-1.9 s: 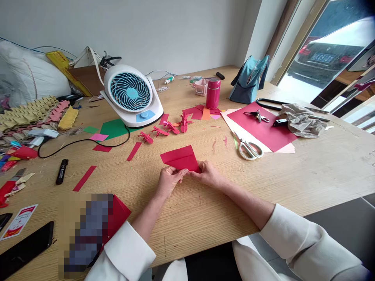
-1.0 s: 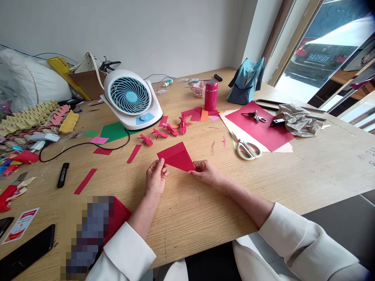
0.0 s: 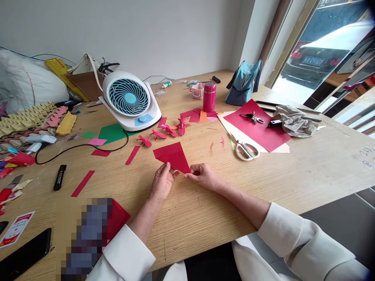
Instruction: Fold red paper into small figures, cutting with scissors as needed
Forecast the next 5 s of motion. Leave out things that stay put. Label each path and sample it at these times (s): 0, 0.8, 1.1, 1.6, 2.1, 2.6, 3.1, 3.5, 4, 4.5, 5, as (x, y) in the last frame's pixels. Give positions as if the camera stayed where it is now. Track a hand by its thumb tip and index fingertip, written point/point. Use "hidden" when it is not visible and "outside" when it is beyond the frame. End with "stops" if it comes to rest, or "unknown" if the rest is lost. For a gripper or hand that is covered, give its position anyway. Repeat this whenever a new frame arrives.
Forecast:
folded red paper sheet: (173, 157) (171, 164) (172, 166) (175, 167) (174, 166) (168, 163) (160, 157) (162, 158) stops
white-handled scissors: (242, 147) (242, 147) (237, 146) (228, 146) (201, 151) (186, 164) (174, 176) (174, 180) stops
left hand: (171, 163)/(171, 164) (164, 161)/(163, 163) (164, 161)/(164, 166) (168, 162)/(169, 164) (168, 162)/(168, 160) (161, 160)/(162, 153) (157, 160)/(152, 149) (160, 161)/(156, 150) stops
right hand: (184, 176)/(194, 179) (221, 146)/(221, 144) (240, 145)/(244, 143) (231, 146)/(236, 147) (207, 152)/(211, 152) (196, 165)/(200, 168) (192, 177)/(195, 180) (191, 181)/(196, 183) stops

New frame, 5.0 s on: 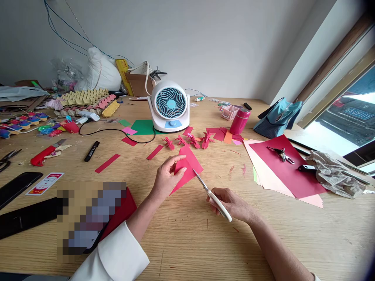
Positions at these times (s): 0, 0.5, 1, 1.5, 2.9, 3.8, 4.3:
folded red paper sheet: (188, 166) (188, 166) (188, 167) (187, 167) (189, 170) (192, 173) (194, 175)
left hand: (184, 169)/(185, 157) (184, 168)/(184, 157) (184, 168)/(184, 157) (183, 168)/(183, 157) (187, 170)/(186, 158) (191, 173)/(189, 159) (193, 174)/(190, 163)

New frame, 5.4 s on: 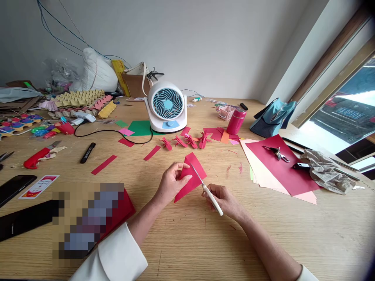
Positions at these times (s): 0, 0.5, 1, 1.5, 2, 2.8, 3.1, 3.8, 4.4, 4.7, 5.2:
folded red paper sheet: (192, 176) (193, 178) (193, 180) (194, 185) (193, 186) (191, 187) (190, 187) (186, 185) (190, 192) stops
left hand: (191, 176)/(188, 168) (193, 177)/(190, 170) (195, 179)/(192, 171) (196, 180)/(193, 173) (196, 180)/(194, 173) (192, 176)/(192, 174) (190, 175)/(188, 170) (190, 172)/(193, 166) (197, 178)/(198, 177) stops

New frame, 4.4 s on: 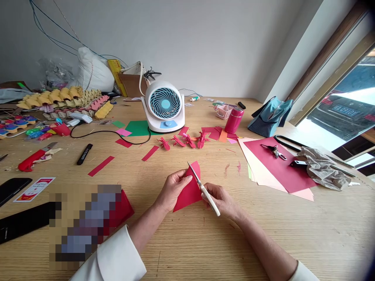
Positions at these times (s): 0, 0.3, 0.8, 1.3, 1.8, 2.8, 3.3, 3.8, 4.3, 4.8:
folded red paper sheet: (189, 191) (190, 192) (190, 192) (188, 190) (185, 190) (180, 194) (179, 193) (167, 198) (159, 193) (156, 190)
white-handled scissors: (204, 190) (203, 189) (203, 188) (216, 176) (246, 169) (250, 174) stops
short red paper strip: (150, 153) (150, 153) (150, 153) (150, 153) (150, 153) (150, 153) (150, 153) (150, 153) (147, 157) (179, 162)
narrow red paper strip: hidden hidden hidden (194, 176) (194, 176) (194, 176) (199, 162) stops
left hand: (195, 177)/(196, 176) (196, 177)/(197, 176) (196, 178)/(197, 177) (194, 175)/(193, 172) (185, 171)/(184, 178) (183, 171)/(177, 180) (181, 170)/(176, 179) (178, 175)/(176, 187) (164, 173)/(166, 185) (164, 169)/(163, 183)
right hand: (200, 194)/(204, 200) (200, 193)/(204, 199) (198, 192)/(203, 199) (213, 180)/(215, 185) (248, 172)/(251, 174) (206, 182)/(202, 180) (193, 179)/(194, 165) (164, 171)/(161, 161) (139, 166)/(144, 163) (166, 187)/(162, 170)

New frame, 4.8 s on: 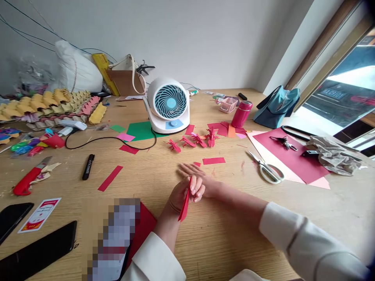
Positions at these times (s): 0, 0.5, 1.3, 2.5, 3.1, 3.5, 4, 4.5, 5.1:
folded red paper sheet: (186, 201) (196, 201) (209, 188) (219, 171) (218, 170) (220, 169) (215, 167) (217, 167) (222, 172)
short red paper strip: (196, 165) (239, 147) (242, 135) stops
narrow red paper strip: (213, 161) (250, 146) stops
left hand: (190, 177)/(188, 191) (201, 180)/(197, 194) (205, 167)/(204, 177) (214, 167)/(209, 177) (223, 177)/(216, 183) (210, 165)/(203, 169) (200, 162)/(195, 166) (205, 163)/(201, 164) (214, 169)/(207, 163)
right hand: (185, 192)/(177, 175) (225, 163)/(224, 152) (217, 184)/(214, 186) (226, 181)/(225, 181) (223, 182)/(224, 185) (225, 182)/(230, 185) (229, 182)/(233, 184) (233, 174)/(233, 177) (234, 171)/(229, 168)

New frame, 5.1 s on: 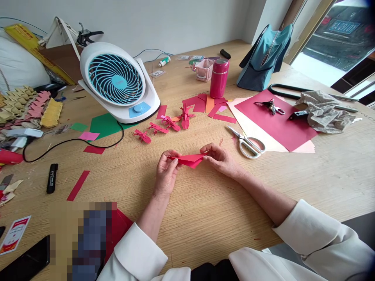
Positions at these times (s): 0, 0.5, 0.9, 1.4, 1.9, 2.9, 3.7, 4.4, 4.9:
folded red paper sheet: (190, 160) (193, 162) (194, 162) (194, 167) (193, 171) (197, 171) (201, 170) stops
left hand: (179, 159)/(174, 153) (183, 162)/(182, 159) (192, 168)/(192, 165) (196, 171)/(195, 170) (198, 171)/(196, 171) (199, 172)/(195, 175) (200, 174)/(201, 174) stops
right hand: (203, 157)/(201, 153) (204, 157)/(204, 155) (202, 160)/(202, 159) (200, 167)/(197, 165) (200, 171)/(199, 170) (206, 172)/(209, 170) (211, 167)/(211, 170) (217, 168)/(216, 174) (218, 167)/(216, 173)

